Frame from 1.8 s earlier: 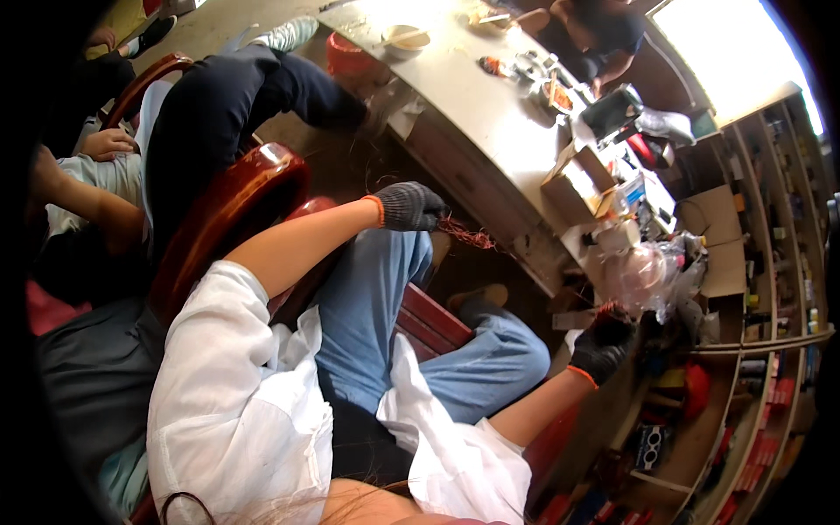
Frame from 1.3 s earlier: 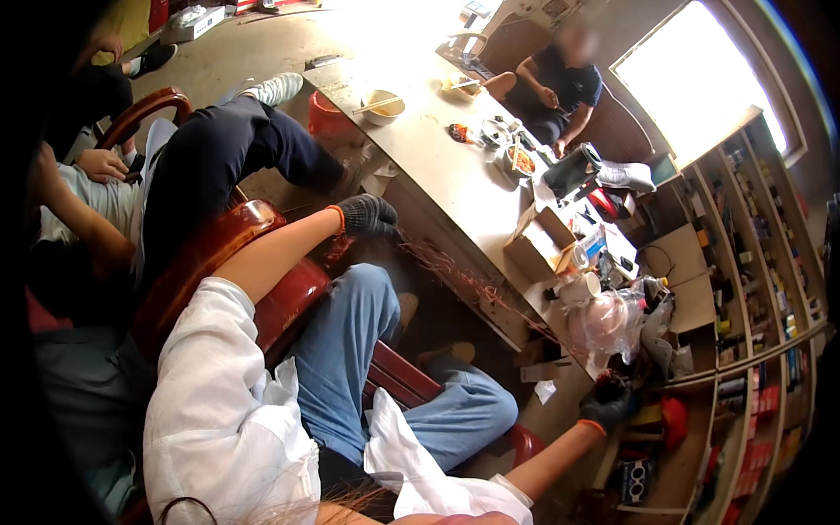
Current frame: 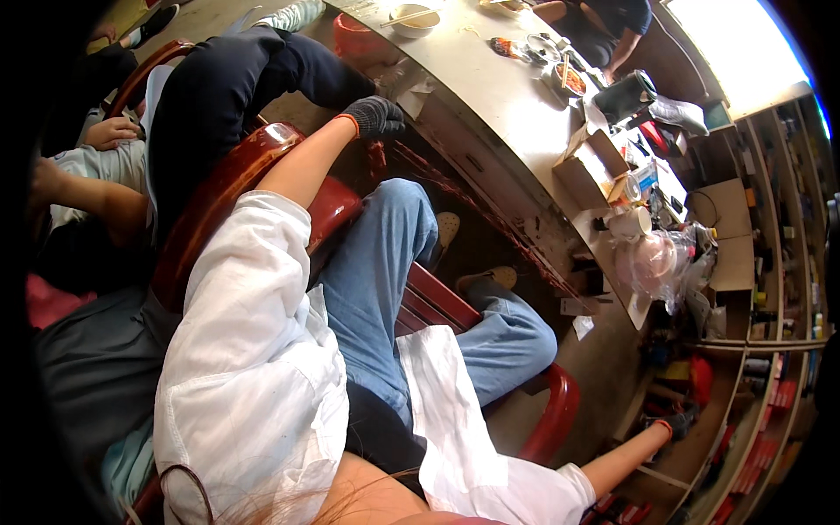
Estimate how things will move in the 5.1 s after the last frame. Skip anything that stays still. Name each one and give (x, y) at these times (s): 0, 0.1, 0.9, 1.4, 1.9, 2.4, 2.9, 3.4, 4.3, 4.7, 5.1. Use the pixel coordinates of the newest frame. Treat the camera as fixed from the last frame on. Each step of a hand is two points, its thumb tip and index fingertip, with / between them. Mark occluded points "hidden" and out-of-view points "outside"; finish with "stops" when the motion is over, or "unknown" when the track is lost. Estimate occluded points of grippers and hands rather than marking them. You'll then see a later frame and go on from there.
tangled copper wire bundle: (492, 223) (505, 236) hidden hidden (526, 216) (505, 180) (507, 214) (504, 238) (511, 254) (518, 261) (522, 246)
left hand: (399, 128)/(396, 124) (396, 119)/(392, 115) (469, 225)/(475, 221) (515, 315)/(531, 301) (509, 209)/(509, 208) (478, 173)/(481, 167) (491, 201)/(489, 200) (482, 184)/(482, 186) (494, 223)/(514, 198) (479, 220)/(506, 208) (463, 183)/(486, 175)
right hand: (695, 401)/(688, 402) (692, 416)/(688, 420) (691, 457)/(692, 448) (681, 476)/(686, 465) (645, 421)/(648, 413) (581, 289)/(579, 282) (494, 207)/(492, 204) (512, 250)/(510, 250) (517, 260)/(507, 254) (538, 265)/(532, 261) (593, 311)/(588, 311)

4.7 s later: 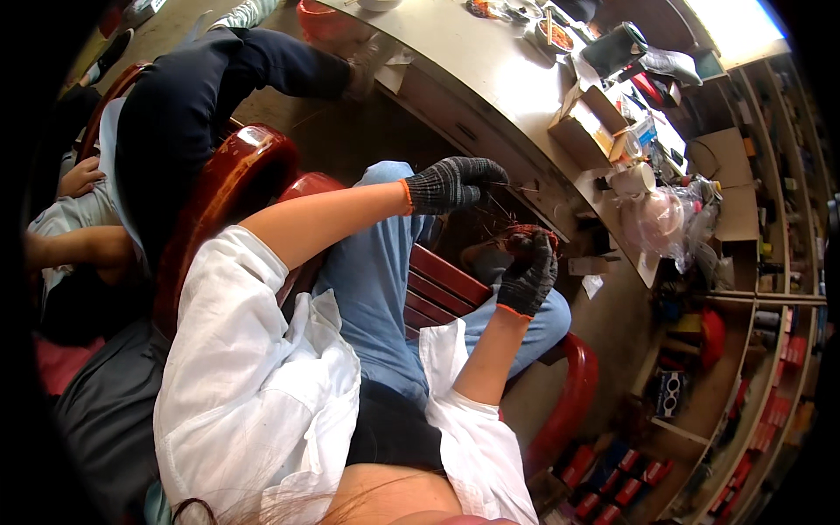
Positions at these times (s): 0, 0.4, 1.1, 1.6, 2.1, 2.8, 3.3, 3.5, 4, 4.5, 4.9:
tangled copper wire bundle: (522, 235) (525, 218) (484, 166) (486, 168) (472, 149) (489, 152) (490, 160) (498, 164) (495, 183) (553, 230) (580, 253)
left hand: (477, 195)/(504, 180) (455, 158)/(478, 147) (426, 113)/(439, 112) (395, 87)/(403, 89) (414, 80)/(426, 99) (431, 88)/(446, 118) (472, 134)/(476, 144) (478, 153)/(477, 152) (460, 111)/(461, 126) (394, 61)/(398, 82) (396, 60)/(400, 77)
right hand: (545, 238)/(538, 234) (605, 279)/(600, 279) (633, 312)/(630, 307) (664, 348)/(663, 343) (679, 354)/(675, 349) (590, 221)/(586, 216) (475, 152)/(467, 156) (486, 158)/(480, 157) (488, 182)/(483, 180) (579, 231)/(576, 228) (603, 248)/(596, 246)

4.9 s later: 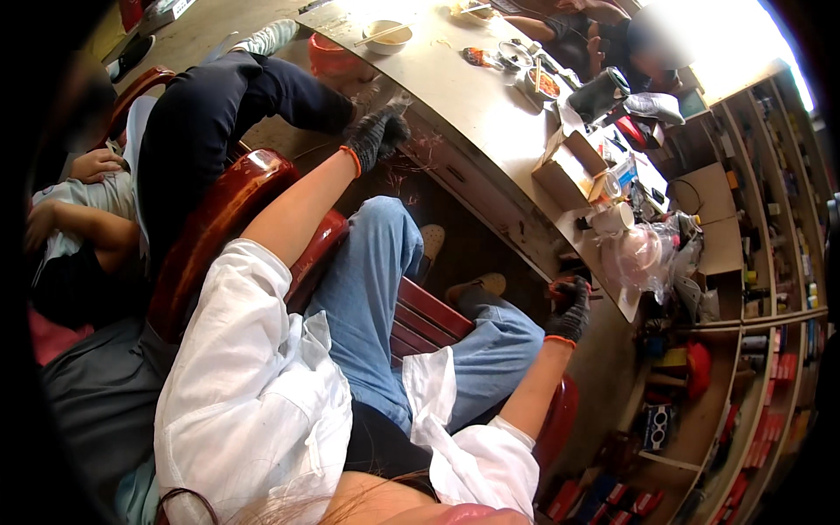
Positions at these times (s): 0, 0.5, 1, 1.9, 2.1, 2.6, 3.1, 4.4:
tangled copper wire bundle: (558, 285) (453, 205) (471, 198) (522, 223) (522, 223) (499, 224) (469, 225) (490, 216)
left hand: (396, 103)/(399, 119) (439, 152)/(449, 159) (454, 163)/(456, 171) (451, 198)/(450, 188) (473, 192)/(476, 172) (465, 178)/(468, 183) (469, 187)/(473, 186) (468, 187)/(472, 180)
right hand: (581, 282)/(575, 280) (462, 199)/(451, 202) (486, 197)/(484, 202) (538, 232)/(536, 231) (524, 227)/(523, 223) (488, 224)/(491, 219) (450, 230)/(459, 223) (480, 210)/(485, 211)

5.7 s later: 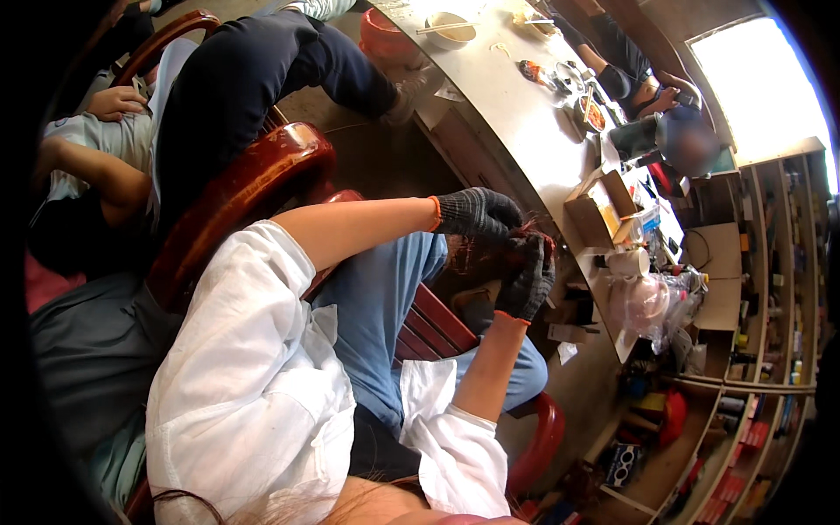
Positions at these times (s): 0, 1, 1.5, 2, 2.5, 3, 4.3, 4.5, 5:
tangled copper wire bundle: (532, 238) (542, 246) (533, 244) (531, 243) (535, 252) (520, 253) (497, 230) (499, 192) (533, 280)
left hand: (508, 234)/(521, 223) (510, 200)/(514, 200) (517, 226)/(523, 216) (513, 199)/(513, 198) (523, 229)/(524, 237) (472, 308)/(473, 303) (469, 216)/(458, 209) (475, 163)/(467, 156) (402, 149)/(398, 146)
right hand: (538, 243)/(531, 238) (549, 243)/(544, 241) (523, 238)/(526, 233) (518, 240)/(527, 233) (547, 247)/(535, 241) (541, 249)/(539, 241) (700, 410)/(697, 410) (700, 413)/(696, 416) (681, 458)/(679, 457)

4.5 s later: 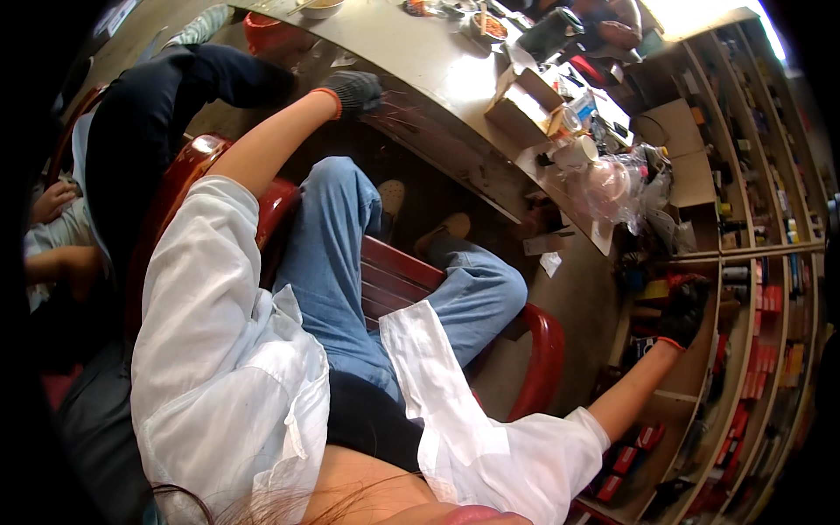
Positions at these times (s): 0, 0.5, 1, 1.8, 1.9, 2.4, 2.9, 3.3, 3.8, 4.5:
tangled copper wire bundle: (400, 121) (472, 195) (496, 210) (415, 174) (351, 157) (376, 147) (388, 124) (370, 125) (390, 121) (374, 133)
left hand: (376, 107)/(367, 103) (309, 124)/(305, 122) (336, 120)/(342, 105) (338, 132)/(352, 99) (340, 130)/(355, 97) (361, 125)/(381, 89) (375, 94)/(378, 60) (366, 92)/(365, 62) (389, 64)/(392, 37) (413, 55)/(416, 23)
right hand: (701, 283)/(698, 287) (700, 337)/(697, 336) (701, 387)/(697, 385) (643, 395)/(643, 410) (648, 394)/(647, 407) (530, 229)/(534, 224) (417, 206)/(417, 200) (407, 210)/(406, 206) (463, 201)/(457, 200) (367, 152)/(370, 160)

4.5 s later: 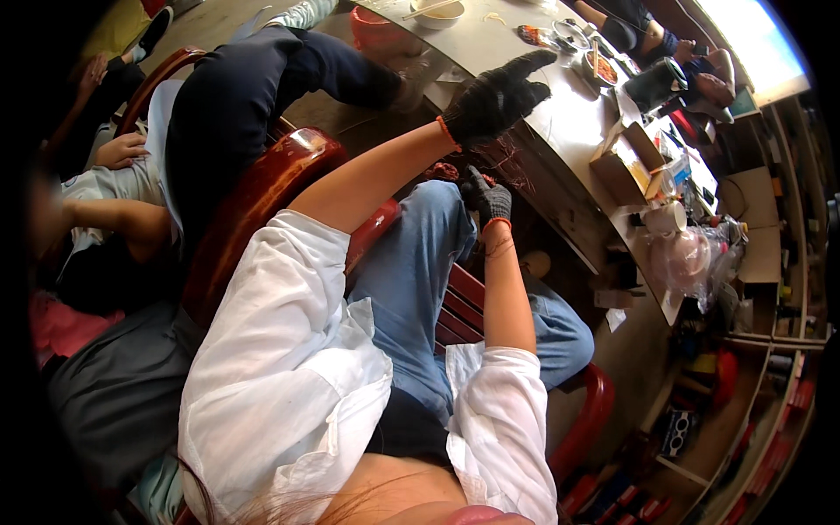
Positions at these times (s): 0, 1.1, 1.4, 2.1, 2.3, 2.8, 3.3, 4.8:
tangled copper wire bundle: (486, 164) (548, 204) (549, 219) (549, 225) (566, 243) (703, 270) (604, 270) (544, 211)
left hand: (545, 99)/(550, 64) (488, 157)/(498, 153) (473, 167)/(486, 166) (478, 177)/(503, 176) (527, 151)/(552, 137) (589, 281)/(612, 270) (549, 242)/(556, 242) (507, 170)/(513, 162)
right hand: (470, 177)/(471, 185) (696, 276)/(697, 275) (706, 281)/(708, 282) (720, 300)/(730, 294) (719, 300)/(726, 291) (701, 280)/(727, 270) (613, 276)/(614, 256) (681, 363)/(674, 363)

